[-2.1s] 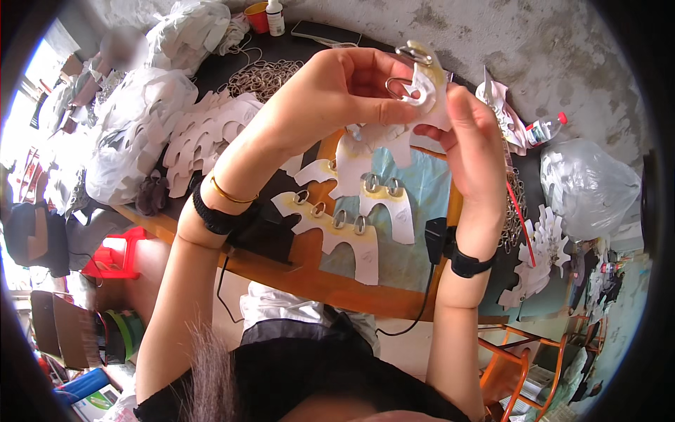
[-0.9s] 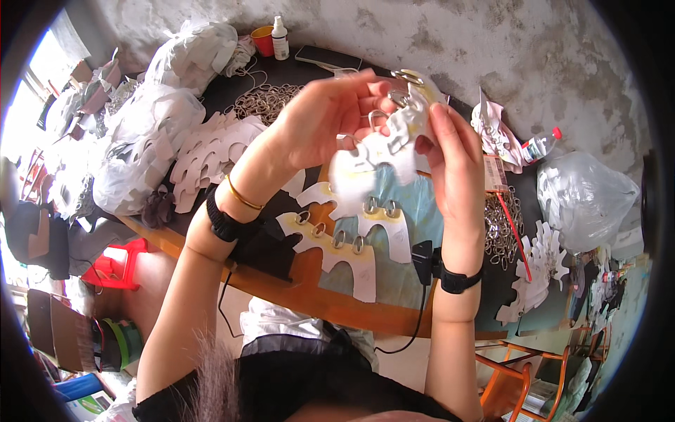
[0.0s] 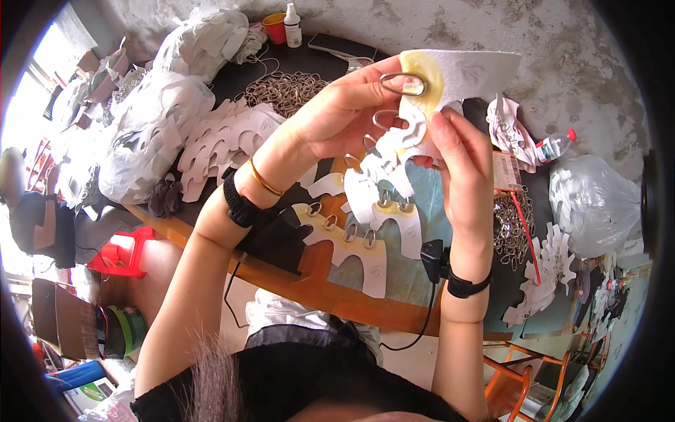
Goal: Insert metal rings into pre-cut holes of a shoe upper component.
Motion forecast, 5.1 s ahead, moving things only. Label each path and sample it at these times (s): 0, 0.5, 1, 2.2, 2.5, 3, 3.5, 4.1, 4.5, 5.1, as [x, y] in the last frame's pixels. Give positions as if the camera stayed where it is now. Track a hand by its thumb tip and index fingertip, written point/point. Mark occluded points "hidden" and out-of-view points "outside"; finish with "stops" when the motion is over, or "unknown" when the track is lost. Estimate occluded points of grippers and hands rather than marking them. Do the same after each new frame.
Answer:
white shoe upper piece with metal rings: [403, 137] [418, 139] [427, 146] [414, 139] [422, 138] [420, 130] [415, 147] [411, 163] [411, 106] [429, 101]
left hand: [404, 79]/[432, 69] [415, 95]/[433, 89] [416, 78]/[433, 81] [418, 90]/[422, 98] [422, 96]/[429, 101] [417, 116]/[417, 107] [425, 125]/[426, 117] [422, 146]/[416, 140] [386, 73]/[389, 75] [410, 94]/[412, 95]
right hand: [441, 113]/[419, 133] [459, 97]/[431, 106] [463, 104]/[451, 108] [442, 116]/[449, 112] [452, 110]/[446, 106] [436, 115]/[447, 110] [443, 111]/[453, 111] [435, 144]/[439, 136] [445, 98]/[499, 69] [408, 116]/[438, 67]

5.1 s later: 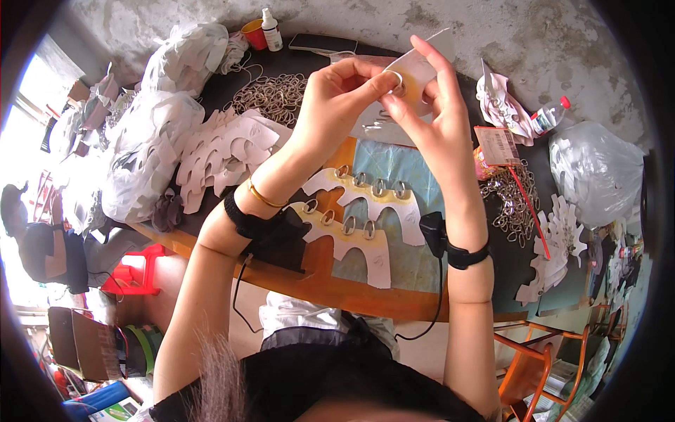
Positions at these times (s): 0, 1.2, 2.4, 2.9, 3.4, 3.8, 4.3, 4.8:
white shoe upper piece with metal rings: [406, 84] [408, 78] [400, 102] [408, 142] [398, 80] [376, 62] [398, 85] [404, 87]
left hand: [386, 80]/[389, 81] [389, 74]/[395, 81] [396, 85]/[396, 87] [401, 102]/[400, 105] [388, 76]/[394, 81] [366, 79]/[371, 80] [395, 87]/[390, 91] [398, 87]/[392, 89]
right hand: [386, 102]/[409, 49] [402, 94]/[430, 71] [414, 93]/[422, 92] [408, 103]/[412, 104] [402, 97]/[415, 93] [382, 92]/[393, 92] [408, 95]/[409, 97] [419, 93]/[418, 100]

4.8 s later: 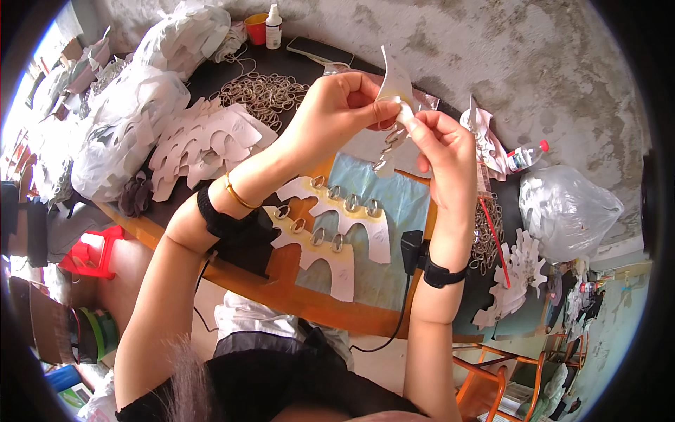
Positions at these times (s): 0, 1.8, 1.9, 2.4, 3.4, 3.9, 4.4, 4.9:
white shoe upper piece with metal rings: [399, 111] [403, 120] [405, 120] [396, 125] [395, 131] [392, 144] [394, 140] [392, 148]
left hand: [394, 110]/[386, 110] [390, 91]/[390, 95] [392, 93]/[392, 97] [397, 110]/[392, 107] [396, 117]/[389, 110] [386, 110]/[394, 121] [399, 112]/[394, 106] [395, 131]/[390, 110]
right hand: [412, 119]/[409, 126] [411, 122]/[423, 104] [414, 118]/[428, 101] [407, 124]/[418, 122] [399, 124]/[407, 127] [398, 132]/[385, 122] [414, 120]/[408, 117] [413, 121]/[411, 112]

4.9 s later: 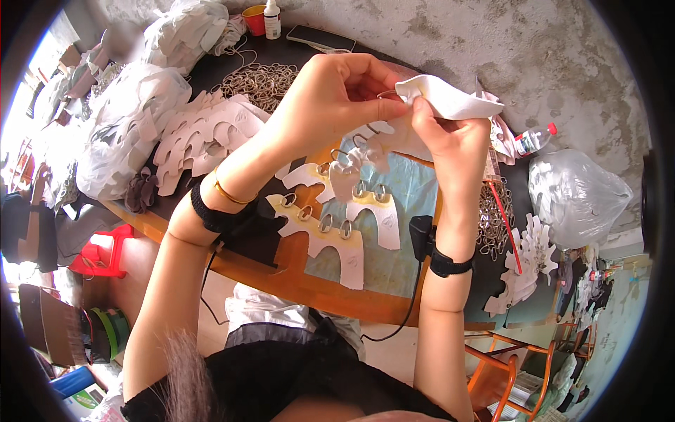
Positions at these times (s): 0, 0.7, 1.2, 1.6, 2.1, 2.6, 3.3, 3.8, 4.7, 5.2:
white shoe upper piece with metal rings: [395, 129] [377, 121] [390, 131] [375, 129] [399, 145] [384, 132] [395, 90] [384, 124] [385, 122] [399, 121]
left hand: [397, 111]/[391, 91] [397, 105]/[390, 99] [397, 122]/[397, 100] [397, 106]/[391, 89] [412, 126]/[412, 102] [396, 108]/[395, 86] [386, 91]/[391, 81] [384, 109]/[370, 96] [373, 102]/[375, 83] [370, 141]/[376, 107]
right hand: [416, 100]/[414, 92] [465, 88]/[474, 62] [412, 119]/[410, 115] [416, 107]/[411, 109] [432, 91]/[407, 95] [423, 99]/[415, 109] [410, 94]/[414, 90] [408, 95]/[408, 93] [399, 100]/[391, 87] [451, 105]/[442, 87]

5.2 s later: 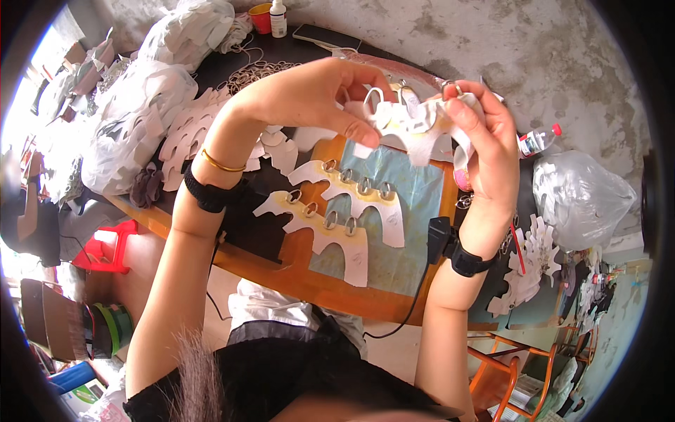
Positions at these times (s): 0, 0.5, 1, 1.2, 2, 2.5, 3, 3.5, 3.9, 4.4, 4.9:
white shoe upper piece with metal rings: [406, 121] [407, 93] [410, 95] [419, 85] [392, 79] [410, 83] [386, 91] [393, 101] [403, 125] [416, 128] [594, 296]
left hand: [377, 140]/[383, 107] [379, 89]/[369, 69] [378, 78]/[372, 60] [360, 44]/[382, 41] [405, 88]/[409, 81] [406, 87]/[408, 83] [413, 92]/[406, 84] [398, 80]/[404, 91] [409, 95]/[408, 93] [414, 84]/[406, 95] [393, 113]/[406, 116]
right hand: [457, 106]/[448, 88] [451, 117]/[454, 97] [439, 108]/[456, 66] [434, 107]/[456, 71] [438, 111]/[447, 107] [433, 102]/[447, 93] [419, 99]/[421, 96] [404, 109]/[416, 115] [418, 109]/[431, 110] [435, 90]/[426, 87] [612, 289]/[614, 275]

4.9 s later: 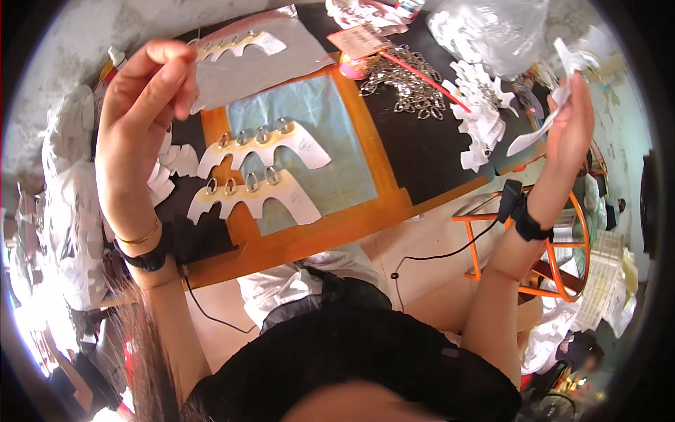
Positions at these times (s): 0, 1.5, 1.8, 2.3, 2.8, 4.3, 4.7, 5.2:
white shoe upper piece with metal rings: [262, 145] [334, 97] [371, 170] [378, 190] [381, 200] [379, 188] [384, 191] [387, 197]
left hand: [176, 67]/[194, 59] [312, 30]/[311, 18] [359, 195]/[356, 196] [364, 248]/[371, 241] [372, 236]/[385, 231] [369, 285]/[373, 288] [376, 231]/[387, 222] [381, 238]/[391, 232]
right hand: [574, 79]/[566, 66] [354, 222]/[338, 217] [372, 234]/[356, 233] [397, 240]/[389, 247] [399, 251]/[396, 259] [394, 234]/[387, 231] [402, 233]/[394, 237] [403, 239]/[397, 245]

